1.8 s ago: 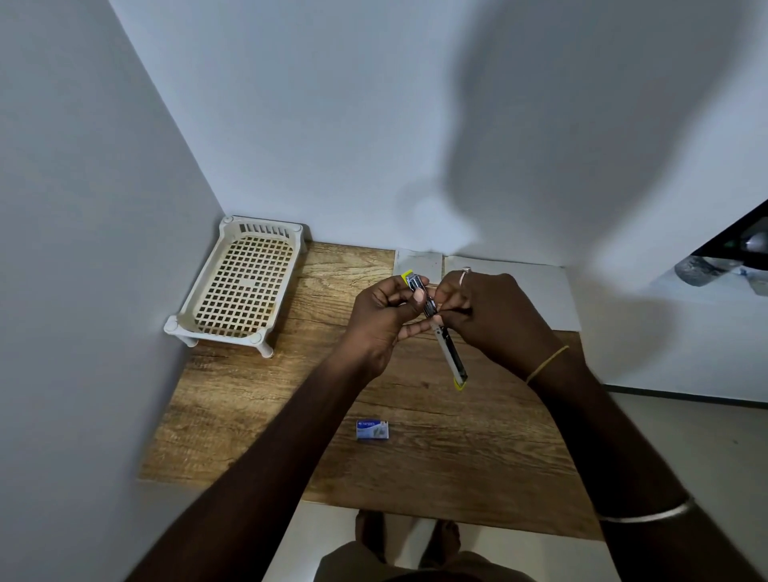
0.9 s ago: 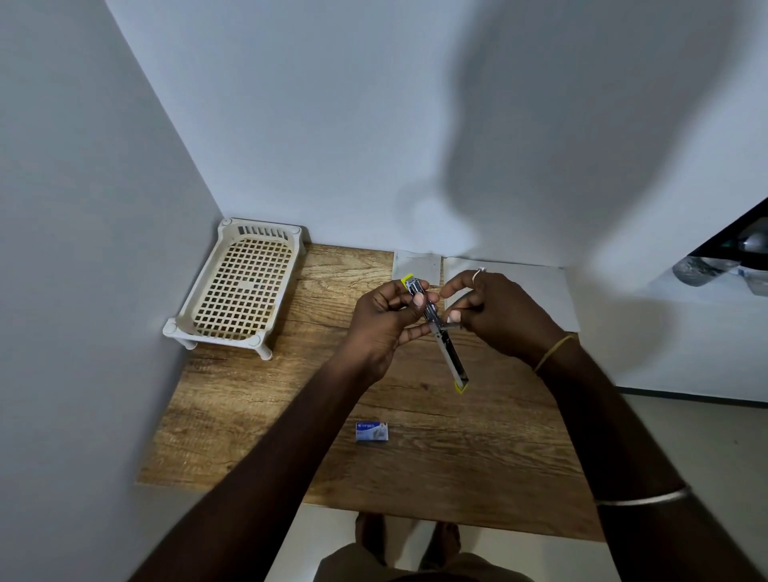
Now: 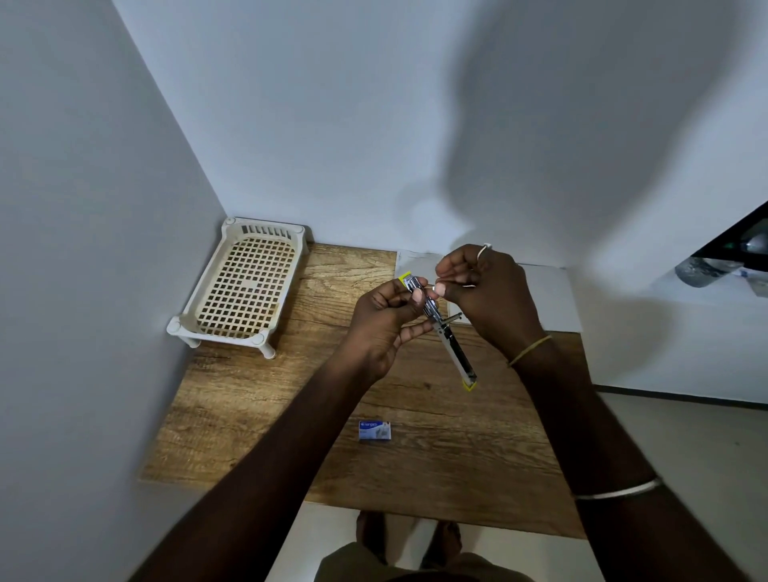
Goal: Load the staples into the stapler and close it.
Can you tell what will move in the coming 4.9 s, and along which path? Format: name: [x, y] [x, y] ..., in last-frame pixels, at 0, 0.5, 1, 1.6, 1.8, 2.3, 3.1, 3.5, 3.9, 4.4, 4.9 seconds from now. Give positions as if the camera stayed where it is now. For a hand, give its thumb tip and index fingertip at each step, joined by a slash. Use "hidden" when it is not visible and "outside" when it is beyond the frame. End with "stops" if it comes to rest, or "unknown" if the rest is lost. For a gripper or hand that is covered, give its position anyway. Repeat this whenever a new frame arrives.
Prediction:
small metal stapler with yellow tips: [440, 328] [442, 326] [418, 282] [419, 280] [418, 279] [417, 276] [420, 282] [421, 283] [421, 282] [422, 290] [422, 297]
left hand: [424, 296]/[428, 287] [424, 294]/[428, 285] [419, 281]/[422, 272] [420, 281]/[423, 271] [419, 279]/[423, 269] [417, 277]/[420, 265] [416, 277]/[420, 268] [416, 280]/[422, 269] [418, 278]/[424, 266] [418, 285]/[422, 275] [423, 299]/[428, 282]
right hand: [437, 291]/[441, 275] [446, 291]/[441, 275] [428, 294]/[438, 250] [435, 296]/[433, 259] [433, 291]/[436, 262] [430, 282]/[443, 251] [436, 297]/[437, 264] [442, 290]/[440, 266] [439, 294]/[439, 265] [431, 301]/[434, 270] [423, 313]/[421, 273]

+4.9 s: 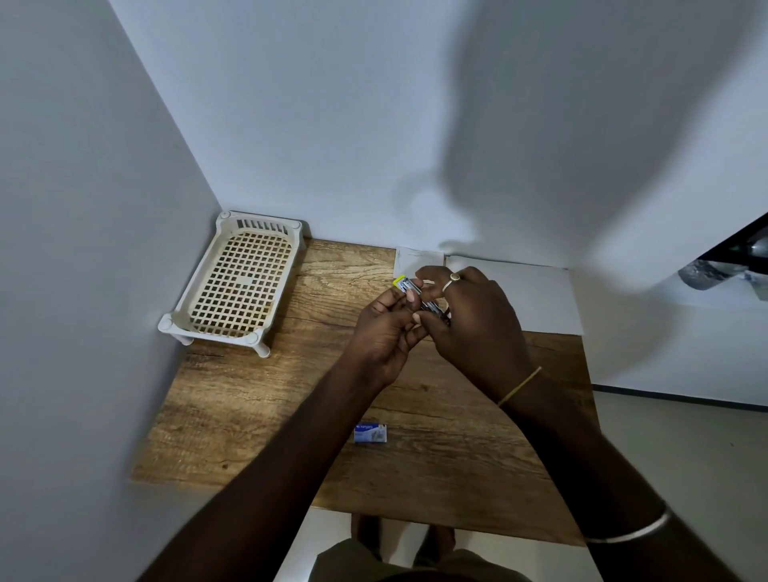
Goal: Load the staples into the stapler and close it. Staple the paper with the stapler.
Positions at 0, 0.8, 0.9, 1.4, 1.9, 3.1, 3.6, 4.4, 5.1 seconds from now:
small metal stapler with yellow tips: [422, 300] [413, 296] [414, 296] [421, 303] [440, 315] [436, 314] [429, 346] [418, 381] [421, 384]
left hand: [423, 303]/[428, 285] [423, 313]/[424, 288] [421, 311]/[423, 289] [419, 302]/[421, 289] [407, 292]/[411, 281] [433, 327]/[425, 301] [425, 363]/[418, 332] [413, 398]/[405, 363] [403, 347]/[392, 295]
right hand: [423, 318]/[421, 277] [425, 303]/[417, 295] [427, 305]/[419, 295] [433, 307]/[427, 282] [456, 326]/[468, 315] [434, 331]/[443, 318] [427, 363]/[432, 339] [420, 391]/[421, 373] [424, 339]/[435, 300]

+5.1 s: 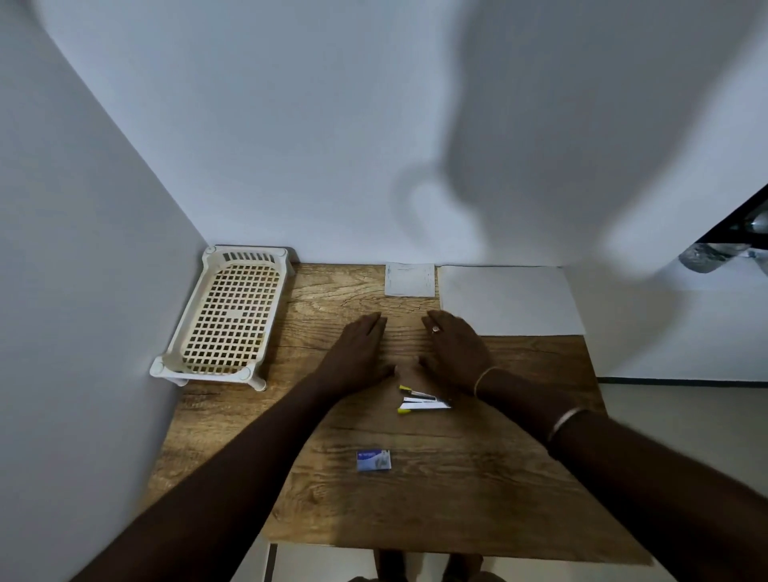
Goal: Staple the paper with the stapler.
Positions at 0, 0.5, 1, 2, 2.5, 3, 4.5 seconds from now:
small white square paper: [409, 280] [410, 276] [410, 302] [407, 346] [402, 359] [402, 364] [379, 357]
left hand: [397, 366]/[382, 314] [401, 357]/[400, 283] [404, 378]/[399, 316] [372, 354]/[366, 340] [382, 369]/[376, 361] [382, 373]/[377, 377] [378, 375]/[372, 363]
right hand: [419, 356]/[427, 314] [407, 341]/[415, 282] [407, 355]/[414, 318] [438, 351]/[441, 352] [419, 366]/[427, 369] [423, 369]/[427, 375] [409, 409]/[409, 407]

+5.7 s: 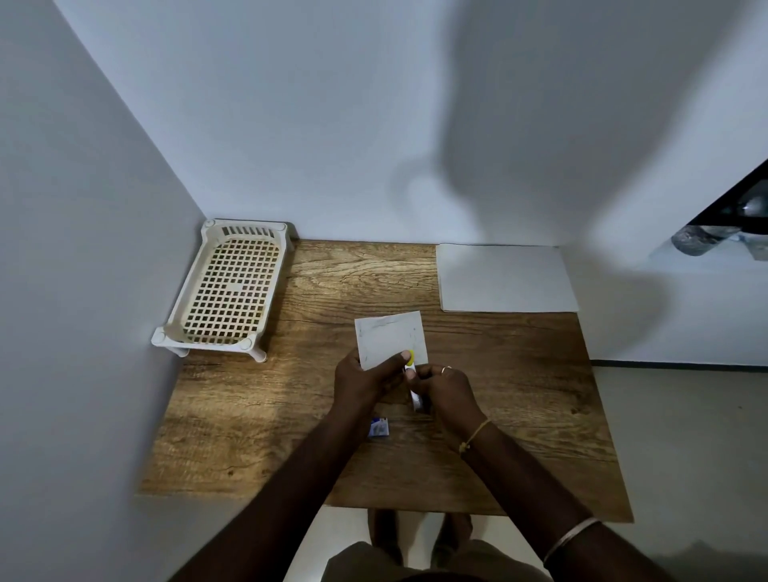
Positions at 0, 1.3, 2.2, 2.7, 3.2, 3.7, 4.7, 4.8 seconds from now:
left hand: [409, 357]/[392, 342] [410, 365]/[385, 346] [416, 366]/[388, 341] [400, 357]/[394, 348] [407, 363]/[399, 353] [404, 363]/[397, 356] [392, 357]/[382, 349] [393, 356]/[383, 347]
right hand: [403, 373]/[401, 378] [410, 388]/[405, 385] [411, 382]/[409, 382] [409, 377]/[410, 375] [411, 387]/[418, 385] [418, 383]/[425, 387] [411, 398]/[420, 388] [420, 400]/[422, 384]

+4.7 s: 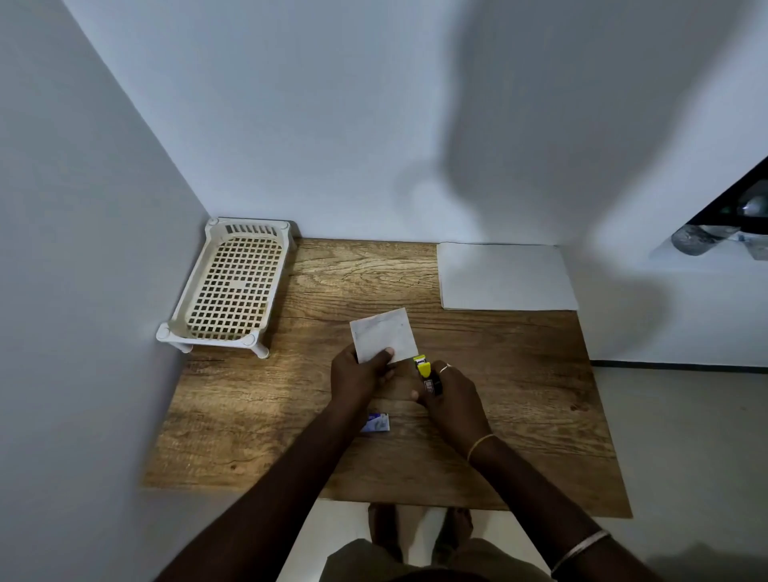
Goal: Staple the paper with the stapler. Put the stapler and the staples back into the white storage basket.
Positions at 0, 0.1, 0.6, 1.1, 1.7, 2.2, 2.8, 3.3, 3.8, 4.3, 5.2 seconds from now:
small metal stapler with yellow tips: [427, 374] [426, 374] [427, 389] [429, 390] [438, 390] [438, 390] [438, 390] [438, 390] [438, 390] [438, 390] [434, 395]
small white square paper: [383, 336] [384, 337] [388, 340] [395, 345] [405, 332] [402, 336] [403, 323] [406, 267] [405, 253] stops
left hand: [392, 351]/[383, 344] [393, 351]/[383, 342] [396, 354]/[387, 345] [401, 359]/[394, 350] [386, 342]/[372, 335] [386, 344]/[365, 333] [398, 374]/[393, 341] [403, 307]/[397, 282] [406, 291]/[399, 267] [396, 315]/[406, 291] [419, 398]/[428, 382]
right hand: [411, 392]/[420, 383] [420, 394]/[422, 378] [442, 406]/[436, 391] [442, 402]/[440, 379] [430, 342]/[436, 341] [424, 349]/[431, 349] [402, 365]/[410, 343] [405, 297]/[413, 282] [409, 284]/[414, 268] [437, 304]/[436, 293] [446, 407]/[443, 393]

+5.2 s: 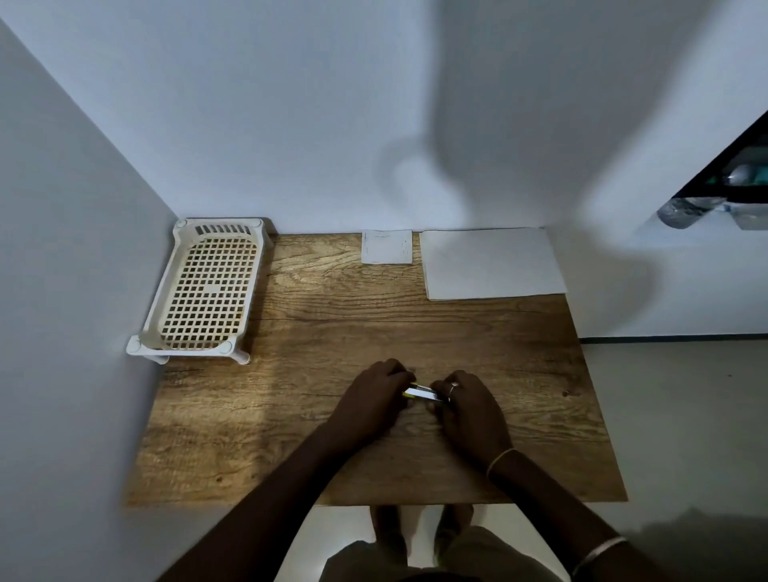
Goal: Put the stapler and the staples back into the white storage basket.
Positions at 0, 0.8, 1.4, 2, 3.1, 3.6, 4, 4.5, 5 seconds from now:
small metal stapler with yellow tips: [422, 392] [368, 413] [362, 424] [361, 423] [284, 354] [208, 282] [209, 285] [202, 262] [213, 254]
small blue staple box: [362, 424] [362, 424] [363, 430] [361, 418] hidden [216, 290] stops
left hand: [407, 396]/[415, 378] [347, 425]/[351, 399] [350, 440]/[350, 404] [351, 431]/[356, 408] [267, 373]/[274, 350] [203, 301]/[199, 275] [201, 302]/[201, 282] [194, 278]/[194, 254] [205, 264]/[207, 246]
right hand: [435, 403]/[432, 388] [381, 416]/[372, 406] [373, 428]/[368, 404] [380, 424]/[365, 414] [292, 357]/[299, 349] [221, 287]/[229, 276] [219, 290]/[228, 280] [217, 270]/[224, 261] [227, 258]/[232, 253]

